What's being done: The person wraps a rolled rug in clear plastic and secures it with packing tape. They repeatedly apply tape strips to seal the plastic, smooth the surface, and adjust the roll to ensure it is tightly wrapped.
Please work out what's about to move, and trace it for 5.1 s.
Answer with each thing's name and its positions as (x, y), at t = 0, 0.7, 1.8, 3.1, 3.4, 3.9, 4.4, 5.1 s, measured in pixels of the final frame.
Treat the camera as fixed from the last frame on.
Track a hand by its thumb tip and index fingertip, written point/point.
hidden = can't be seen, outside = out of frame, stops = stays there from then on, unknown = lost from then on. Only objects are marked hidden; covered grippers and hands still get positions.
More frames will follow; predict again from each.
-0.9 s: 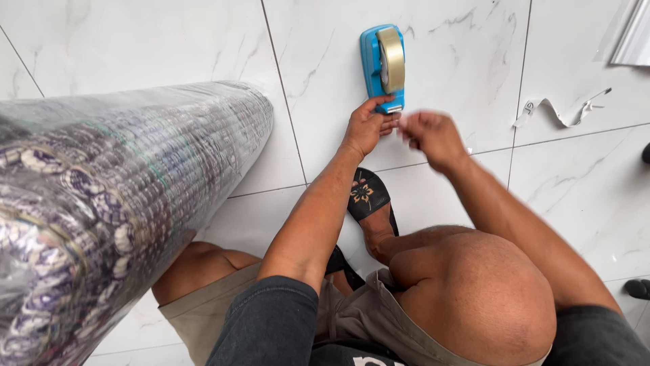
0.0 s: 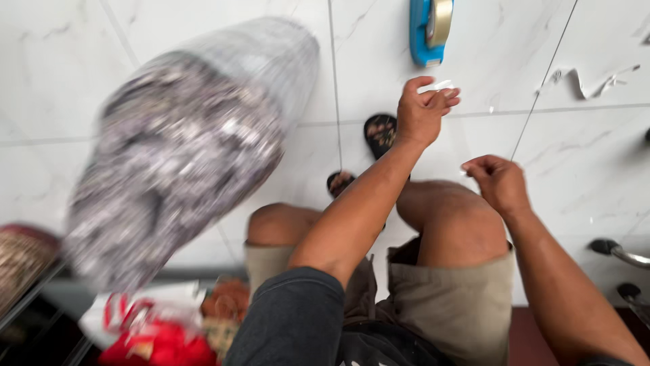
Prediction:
striped rug wrapped in clear plastic: (193, 147) (207, 122) (196, 137) (234, 144) (290, 162) (236, 170) hidden hidden
strip of clear packing tape: (453, 124) (129, 174) hidden hidden hidden hidden hidden hidden
left hand: (449, 88)/(436, 80) (84, 53)/(113, 59) (201, 220)/(113, 98) (118, 191)/(92, 155) (168, 192)/(210, 204) (92, 264)/(140, 239) unknown
right hand: (467, 166)/(468, 168) (127, 305)/(157, 303) (222, 270)/(233, 274) (253, 53)/(306, 96) (284, 82)/(318, 115) (164, 75)/(262, 42) unknown

